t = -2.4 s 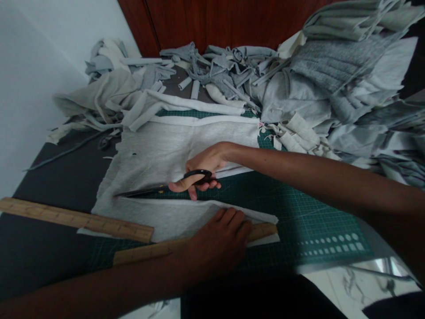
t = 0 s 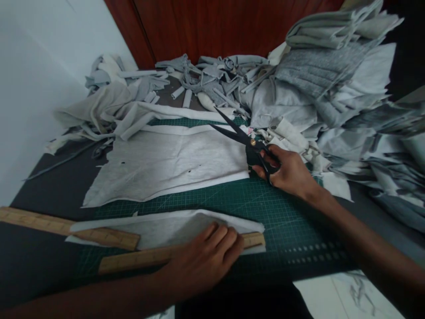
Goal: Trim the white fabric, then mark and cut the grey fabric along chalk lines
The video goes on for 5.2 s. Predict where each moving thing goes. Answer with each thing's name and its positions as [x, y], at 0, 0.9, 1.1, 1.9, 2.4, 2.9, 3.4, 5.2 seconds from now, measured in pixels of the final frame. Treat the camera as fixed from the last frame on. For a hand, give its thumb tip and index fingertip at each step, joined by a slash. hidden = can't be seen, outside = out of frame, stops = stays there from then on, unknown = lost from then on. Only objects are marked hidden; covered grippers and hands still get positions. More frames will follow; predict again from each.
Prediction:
black tailor's scissors: [253, 144] [253, 144] [257, 139] [254, 153] [256, 151] [287, 174] [309, 182] [317, 182]
wooden ruler: [66, 228] [66, 228] [66, 228] [66, 228] [66, 228] [66, 228] [66, 228] [143, 224]
light grey fabric panel: [173, 164] [173, 159] [175, 162] [174, 166] [178, 169] [176, 169] [175, 171] [178, 180]
long light grey fabric strip: [169, 229] [188, 235] stops
left hand: [234, 253]/[240, 242] [215, 188]/[218, 174] [220, 195]/[228, 187] [224, 202]/[235, 196] [225, 208]/[241, 208] [223, 195]/[228, 188] [227, 213]/[236, 211] [179, 177]/[174, 193]
right hand: [253, 168]/[261, 161] [267, 165]/[270, 160] [268, 162]/[270, 155] [265, 176]/[267, 169] [264, 174]/[268, 169] [310, 198]/[302, 186] [336, 202]/[322, 184] [214, 218]/[215, 215]

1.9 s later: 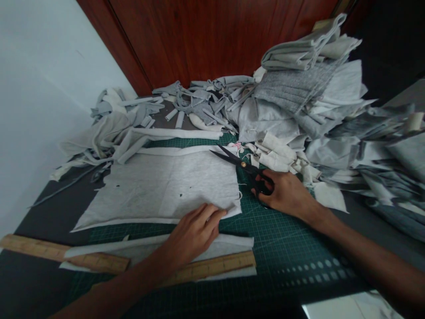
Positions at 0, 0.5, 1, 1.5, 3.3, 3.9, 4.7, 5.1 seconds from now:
black tailor's scissors: [246, 167] [247, 165] [280, 186] [306, 192] [308, 195] stops
wooden ruler: [65, 253] [65, 253] [65, 253] [65, 253] [136, 247] [170, 233] [189, 202] [173, 228]
light grey fabric panel: [166, 186] [168, 190] [168, 190] [166, 191] [171, 199] [173, 196] [179, 198] [180, 195]
left hand: [215, 221]/[225, 214] [214, 228]/[230, 227] [212, 214]/[218, 206] [217, 232]/[227, 229] [167, 199]/[165, 214] [192, 192]/[186, 209] [205, 162]/[197, 172] [200, 187]/[190, 199]
right hand: [256, 190]/[258, 183] [255, 189]/[259, 182] [303, 212]/[294, 200] [334, 214]/[317, 195] [205, 238]/[207, 234] [205, 251]/[207, 242] [204, 254]/[205, 245] [204, 254]/[204, 245]

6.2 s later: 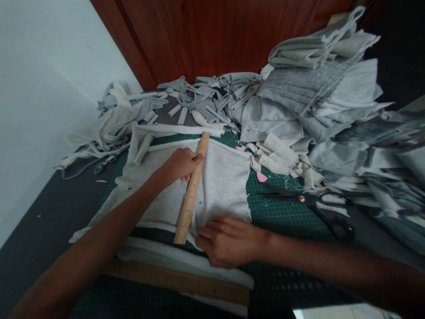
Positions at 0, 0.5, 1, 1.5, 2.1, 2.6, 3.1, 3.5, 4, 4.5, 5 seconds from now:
wooden ruler: [192, 188] [193, 185] [196, 182] [197, 190] [197, 189] [199, 187] [200, 191] [199, 194] [198, 199] [199, 201] [199, 202]
light grey fabric panel: [179, 191] [180, 195] [181, 198] [180, 203] [182, 186] [181, 190] [180, 193] [180, 187] [179, 198] stops
left hand: [204, 156]/[196, 171] [201, 151]/[195, 158] [198, 149]/[194, 158] [202, 157]/[193, 144] [181, 221]/[188, 218] [180, 244]/[183, 249] [184, 242]/[187, 243] [174, 210]/[185, 213] [205, 171]/[206, 153] [204, 175]/[203, 148] [204, 175]/[203, 147]
right hand: [202, 255]/[204, 246] [205, 243]/[197, 236] [201, 282]/[203, 279] [207, 270]/[200, 279] [201, 231]/[193, 231] [201, 225]/[188, 230] [199, 235]/[190, 238] [197, 240]/[190, 244] [195, 245]/[189, 245] [213, 156]/[212, 148] [208, 146]/[208, 144]

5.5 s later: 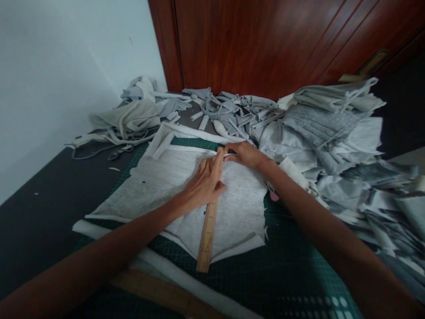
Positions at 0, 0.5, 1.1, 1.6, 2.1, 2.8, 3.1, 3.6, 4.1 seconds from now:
wooden ruler: [211, 209] [211, 209] [211, 208] [212, 207] [214, 208] [212, 208] [211, 207] [209, 201] [208, 199]
light grey fabric panel: [191, 203] [190, 203] [190, 199] [190, 199] [190, 199] [193, 198] [192, 197] [193, 195] [194, 193]
left hand: [219, 183]/[223, 150] [218, 182]/[223, 149] [219, 182]/[222, 150] [219, 182]/[223, 151] [221, 182]/[224, 163] [221, 178]/[223, 163] [218, 177]/[223, 160] [218, 171]/[222, 155] [218, 170]/[221, 154]
right hand: [223, 159]/[225, 155] [226, 151]/[225, 150] [229, 155]/[224, 155] [228, 151]/[224, 149] [229, 149]/[224, 146] [230, 161]/[226, 159] [229, 198]/[224, 195] [227, 199]/[222, 198] [229, 195]/[224, 179]

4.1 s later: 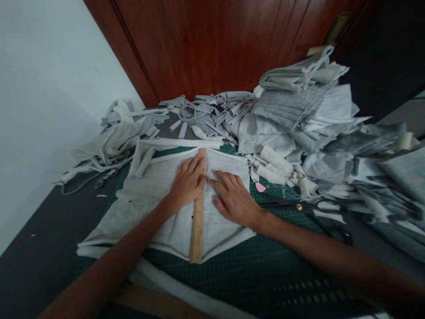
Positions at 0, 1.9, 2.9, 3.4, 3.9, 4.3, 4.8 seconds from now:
wooden ruler: [199, 205] hidden hidden hidden [175, 232] stops
light grey fabric panel: [181, 203] hidden hidden hidden [132, 224] [147, 227] [147, 226]
right hand: [214, 198]/[208, 183] [200, 204]/[205, 195] [203, 228]/[205, 222] [208, 171]/[202, 171] [171, 235]/[171, 219] [243, 187]/[249, 190] [196, 176]/[189, 172]

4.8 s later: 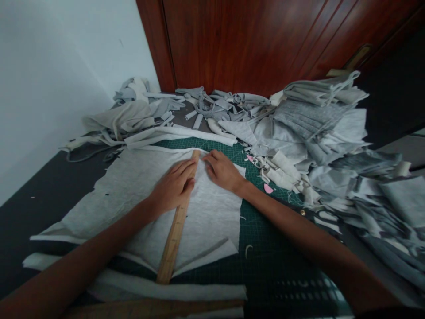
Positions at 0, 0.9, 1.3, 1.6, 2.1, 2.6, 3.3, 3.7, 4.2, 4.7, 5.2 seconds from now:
wooden ruler: [180, 215] [180, 212] [181, 207] [184, 204] [186, 199] [180, 214] [187, 196] [182, 211] [188, 194] [189, 197] [186, 209]
light grey fabric panel: [156, 206] [161, 203] [161, 202] [163, 203] [170, 201] stops
left hand: [193, 179]/[200, 164] [194, 177]/[201, 164] [196, 173]/[203, 159] [197, 171]/[204, 159] [198, 167]/[204, 156] [195, 178]/[203, 163] [200, 166]/[206, 155] [198, 177]/[204, 162] [201, 165]/[206, 152] [200, 169]/[204, 155] [197, 177]/[202, 162]
right hand: [208, 166]/[201, 162] [209, 163]/[203, 157] [209, 164]/[204, 157] [210, 165]/[204, 157] [208, 163]/[209, 150] stops

